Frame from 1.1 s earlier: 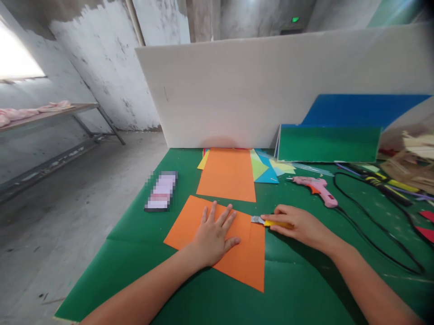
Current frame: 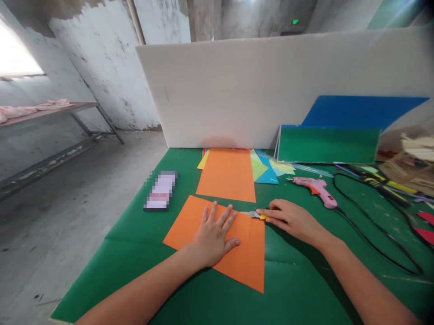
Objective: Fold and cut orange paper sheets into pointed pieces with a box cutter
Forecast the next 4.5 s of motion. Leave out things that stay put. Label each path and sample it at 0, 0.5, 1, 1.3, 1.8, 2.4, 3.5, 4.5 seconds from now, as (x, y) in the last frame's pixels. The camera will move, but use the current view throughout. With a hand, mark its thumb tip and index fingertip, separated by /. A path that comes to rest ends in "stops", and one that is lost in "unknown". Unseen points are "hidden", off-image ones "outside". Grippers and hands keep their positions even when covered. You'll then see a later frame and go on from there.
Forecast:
yellow box cutter: (264, 217) (271, 223) (268, 223) (262, 220) (253, 215) (246, 211) (237, 208) (241, 187)
orange paper sheet: (219, 238) (229, 249) stops
left hand: (243, 241)/(237, 214) (243, 240)/(240, 218) (237, 238)/(234, 214) (236, 237)/(231, 212) (236, 236)/(222, 208) (236, 236)/(223, 208) (230, 232)/(211, 205) (230, 231)/(224, 207)
right hand: (268, 219)/(257, 212) (275, 224)/(262, 217) (272, 225)/(260, 218) (267, 222)/(255, 215) (257, 216)/(247, 210) (250, 213)/(241, 207) (240, 209)/(232, 204) (245, 191)/(240, 182)

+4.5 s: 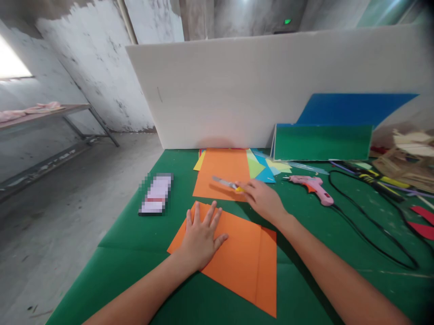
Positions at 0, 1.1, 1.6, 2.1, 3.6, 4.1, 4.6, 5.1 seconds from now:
yellow box cutter: (237, 189) (271, 187) stops
orange paper sheet: (228, 251) hidden (229, 253) (228, 252) (188, 234) stops
orange paper sheet: (224, 172) (212, 178) (210, 178) (215, 170) (231, 227) (232, 252) (234, 217) (237, 225)
right hand: (242, 192)/(237, 183) (244, 193)/(236, 176) (232, 193)/(221, 189) (243, 177)/(240, 177) (262, 201)/(263, 203) (253, 202)/(253, 204) (264, 199)/(243, 198) (247, 216)/(242, 204)

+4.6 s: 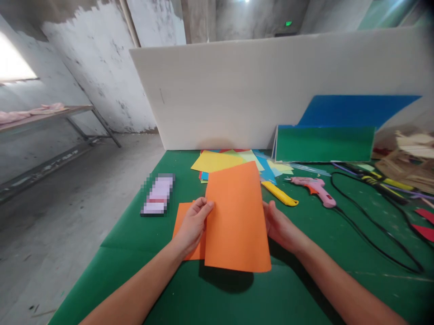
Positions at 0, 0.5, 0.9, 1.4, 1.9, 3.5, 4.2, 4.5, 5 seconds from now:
orange paper sheet: (236, 218) (239, 226) (238, 227) (237, 233) (242, 250) (238, 224) (233, 219) (231, 217) (228, 222)
left hand: (214, 203)/(209, 206) (219, 207)/(212, 206) (219, 207)/(206, 192) (222, 206)/(222, 207) (227, 215)/(223, 221) (219, 207)/(217, 220) (214, 204)/(212, 204) (212, 203)/(212, 197) (214, 208)/(216, 214)
right hand: (267, 200)/(245, 200) (249, 218)/(244, 205) (253, 206)/(245, 206) (250, 212)/(245, 211) (256, 202)/(248, 206) (251, 211)/(245, 212) (247, 216)/(246, 199) (245, 217)/(247, 195) (236, 235)/(223, 228)

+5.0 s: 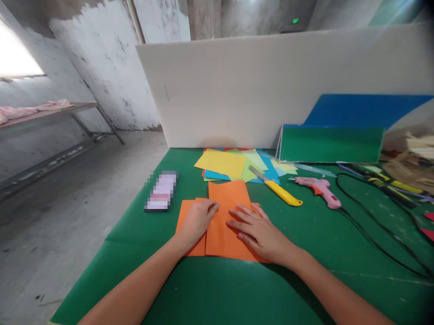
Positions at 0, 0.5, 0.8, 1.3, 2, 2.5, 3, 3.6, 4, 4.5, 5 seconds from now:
left hand: (218, 205)/(219, 212) (214, 211)/(215, 211) (215, 213)/(216, 213) (215, 213)/(216, 215) (218, 220)/(215, 222) (214, 218)/(211, 224) (215, 217)/(212, 222) (214, 218)/(212, 223) (214, 217)/(212, 222) (214, 217)/(212, 222) (212, 213)/(212, 220)
right hand: (239, 233)/(226, 226) (239, 233)/(227, 225) (241, 234)/(229, 226) (241, 236)/(229, 228) (249, 223)/(242, 223) (253, 218)/(248, 221) (252, 227)/(257, 227) (259, 257)/(265, 234) (248, 224)/(259, 220) (247, 223)/(257, 209) (254, 213)/(259, 210)

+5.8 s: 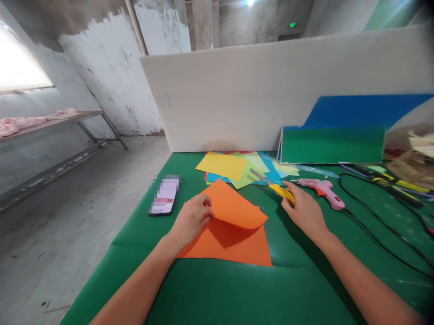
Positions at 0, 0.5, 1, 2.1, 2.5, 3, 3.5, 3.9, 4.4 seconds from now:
yellow box cutter: (278, 189) (286, 207) (272, 222) (274, 219) (272, 220) (271, 219) (272, 217) (267, 214) (271, 217)
orange paper sheet: (229, 207) (228, 219) (222, 220) (218, 232) (218, 232) (218, 232) (218, 232) (218, 233) (225, 236)
left hand: (208, 214)/(211, 220) (217, 222)/(199, 222) (219, 219)/(210, 224) (243, 233)/(235, 208) (245, 238)/(238, 208) (246, 240)/(240, 208) (246, 242)/(239, 210) (246, 242)/(240, 209) (241, 236)/(240, 212)
right hand: (285, 197)/(282, 183) (287, 214)/(277, 200) (279, 227)/(269, 216) (276, 221)/(266, 214) (273, 223)/(263, 216) (275, 221)/(264, 215) (278, 217)/(266, 212) (272, 215)/(261, 210) (276, 218)/(265, 214)

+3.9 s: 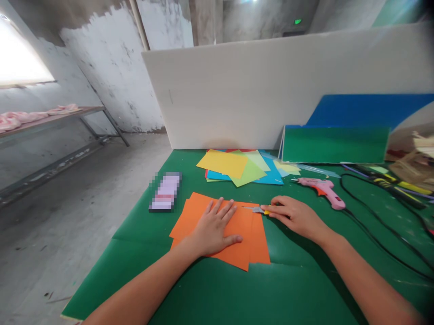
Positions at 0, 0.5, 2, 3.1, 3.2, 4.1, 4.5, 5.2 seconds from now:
yellow box cutter: (267, 212) (271, 215) (260, 213) (265, 218) (264, 218) (245, 211) (245, 210) (249, 212)
orange paper sheet: (218, 229) (225, 232) (228, 237) (231, 240) (231, 240) (231, 240) (230, 240) (232, 244)
left hand: (246, 239)/(240, 207) (241, 232)/(240, 209) (236, 233)/(227, 206) unknown
right hand: (272, 213)/(261, 208) (277, 216)/(265, 212) (266, 214)/(255, 210) (271, 218)/(260, 214) (270, 218)/(259, 214) (250, 211)/(242, 207) (249, 210)/(241, 207) (255, 213)/(246, 209)

